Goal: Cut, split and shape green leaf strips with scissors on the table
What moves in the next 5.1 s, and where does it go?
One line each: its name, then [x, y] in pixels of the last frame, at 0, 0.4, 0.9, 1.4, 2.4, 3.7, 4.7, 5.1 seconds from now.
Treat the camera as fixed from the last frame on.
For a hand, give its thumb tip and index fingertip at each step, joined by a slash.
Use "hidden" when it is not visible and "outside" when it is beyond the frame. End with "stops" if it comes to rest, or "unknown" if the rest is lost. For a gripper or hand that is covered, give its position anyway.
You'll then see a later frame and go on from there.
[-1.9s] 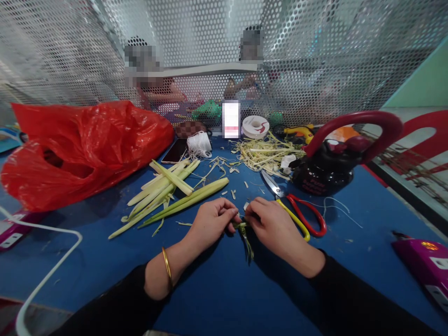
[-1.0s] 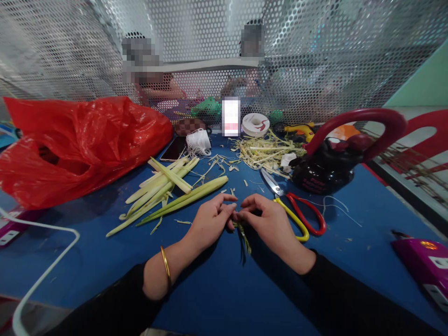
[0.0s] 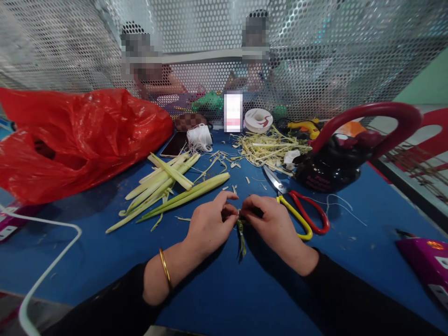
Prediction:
left hand: [233, 217]/[238, 200] [233, 216]/[238, 202] [238, 214]/[242, 214] [238, 215]/[241, 213] [233, 213]/[235, 219] [235, 217]/[233, 217] [234, 214]/[235, 216] [230, 217]/[235, 220]
right hand: [247, 211]/[245, 215] [245, 211]/[245, 210] [245, 211]/[242, 197] [246, 211]/[241, 194] [243, 212]/[239, 217] [243, 212]/[244, 220] stops

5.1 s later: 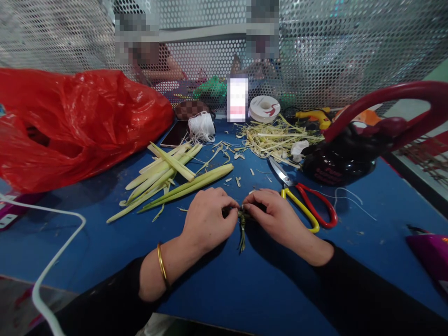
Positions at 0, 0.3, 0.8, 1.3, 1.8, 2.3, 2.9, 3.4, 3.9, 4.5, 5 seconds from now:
small woven green leaf figure: [242, 221] [243, 221] [242, 222] [242, 221] [244, 221] [253, 219] [253, 221] [250, 197] [239, 196] [246, 199] [240, 199]
left hand: [233, 208]/[238, 212] [235, 208]/[237, 211] [238, 209]/[240, 216] [232, 209]/[235, 216] [229, 215]/[230, 224] [240, 222]/[244, 228] [242, 221]/[245, 229] [241, 193]/[233, 185] [249, 187]/[246, 195] [248, 198]/[250, 203] [246, 194]/[247, 205]
right hand: [247, 204]/[246, 213] [246, 205]/[246, 213] [244, 206]/[244, 213] [245, 206]/[246, 213] [261, 204]/[259, 210] [260, 200]/[260, 208] [259, 197]/[258, 205] [269, 178]/[264, 188] [272, 178]/[268, 183] [254, 198]/[255, 210] [248, 203]/[256, 206]

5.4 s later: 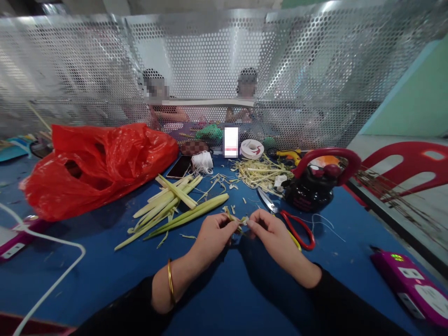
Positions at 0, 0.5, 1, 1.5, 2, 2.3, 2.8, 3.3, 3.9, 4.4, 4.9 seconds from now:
small woven green leaf figure: [240, 223] [234, 222] [228, 215] [215, 206] [215, 208] [215, 207] [217, 206] [220, 208] [224, 209] [228, 211] [234, 214]
scissors with red and yellow handles: [280, 215] [271, 208] [276, 210] [263, 221] [258, 228] [258, 232] [257, 230] [256, 229] [255, 229] [264, 211] [265, 211]
left hand: [242, 221]/[242, 230] [239, 220]/[238, 228] [231, 210]/[231, 216] [219, 199]/[218, 208] [217, 201]/[219, 206] [216, 199]/[217, 206] [219, 200]/[220, 211] [226, 209]/[226, 214] [228, 208]/[226, 213] [229, 206]/[229, 211] [237, 212]/[234, 212]
right hand: [248, 221]/[252, 230] [269, 221]/[270, 220] [286, 221]/[283, 204] [259, 239]/[254, 213] [255, 247]/[252, 225] [258, 254]/[250, 229] [256, 251]/[249, 228] [253, 245]/[247, 227] [248, 243]/[245, 228] [257, 219]/[259, 209] [256, 221]/[259, 205]

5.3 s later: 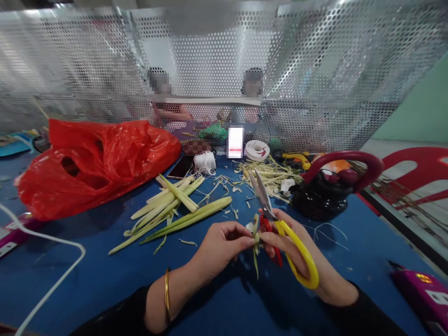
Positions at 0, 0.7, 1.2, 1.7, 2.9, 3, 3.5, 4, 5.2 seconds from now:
small woven green leaf figure: [256, 241] [261, 255] [253, 236] [218, 204] [229, 210] [230, 210] [245, 226] [247, 250] [241, 226]
scissors with red and yellow handles: [273, 222] [270, 225] [279, 223] [276, 231] [271, 238] [271, 239] [271, 227] [268, 231] [275, 242]
left hand: [257, 240]/[252, 241] [263, 249]/[253, 248] [262, 240]/[257, 248] [221, 202]/[219, 207] [235, 216]/[232, 216] [234, 216]/[231, 216] [251, 232]/[251, 229] [251, 240]/[261, 232] [244, 227]/[248, 231]
right hand: [257, 232]/[264, 219] [259, 234]/[256, 221] [259, 227]/[262, 214] [264, 244]/[262, 220] [261, 249]/[256, 240] [261, 249]/[257, 242] [258, 234]/[254, 223] [255, 245]/[251, 231] [266, 267]/[257, 233]

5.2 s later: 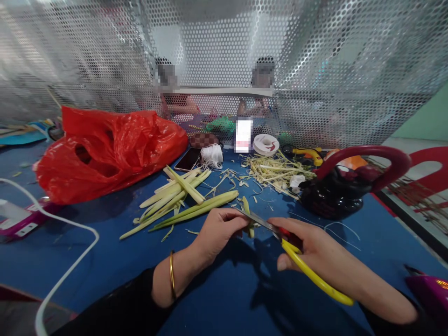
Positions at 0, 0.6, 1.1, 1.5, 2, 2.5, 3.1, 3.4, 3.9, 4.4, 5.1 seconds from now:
small woven green leaf figure: [249, 219] [249, 221] [248, 215] [243, 211] [239, 210] [238, 207] stops
left hand: [251, 221]/[255, 225] [250, 222]/[255, 225] [250, 216]/[250, 216] [245, 210]/[242, 210] [242, 208]/[240, 210] [239, 207]/[237, 208] [238, 207]/[236, 208] [238, 206]/[236, 207] [237, 205]/[236, 205] [237, 204]/[234, 204] [237, 205]/[236, 208]
right hand: [272, 261]/[264, 227] [275, 259]/[266, 241] [278, 255]/[271, 217] [275, 257]/[270, 218] [276, 248]/[269, 218] [278, 253]/[268, 226] [281, 253]/[264, 229] [284, 252]/[264, 229] [284, 249]/[263, 224] [281, 248]/[263, 222] [274, 260]/[262, 230]

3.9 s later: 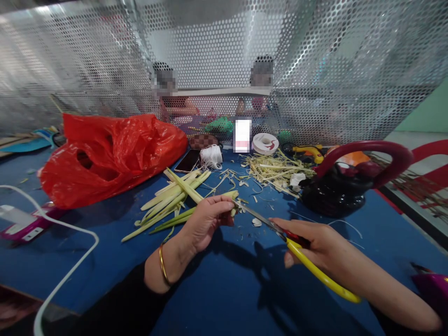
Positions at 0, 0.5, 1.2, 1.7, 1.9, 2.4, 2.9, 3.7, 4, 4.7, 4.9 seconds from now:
small woven green leaf figure: [236, 205] [235, 205] [234, 207] [234, 207] [234, 207] [237, 203] [233, 199] stops
scissors with red and yellow handles: [287, 238] [286, 237] [281, 237] [282, 237] [282, 238] [295, 220] [283, 232] [274, 241] stops
left hand: [236, 206]/[235, 206] [235, 204]/[233, 204] [236, 205]/[234, 208] [236, 207]/[234, 209] [235, 207]/[233, 209] [238, 202]/[239, 199] [234, 201]/[228, 197] [227, 195]/[222, 192] stops
right hand: [284, 249]/[263, 223] [281, 247]/[263, 222] [274, 260]/[262, 229] [280, 247]/[260, 225] [281, 246]/[261, 222] [280, 233]/[275, 208] [270, 247]/[264, 220] [264, 257]/[255, 227] [267, 258]/[255, 225] [263, 255]/[256, 226] [262, 257]/[255, 227]

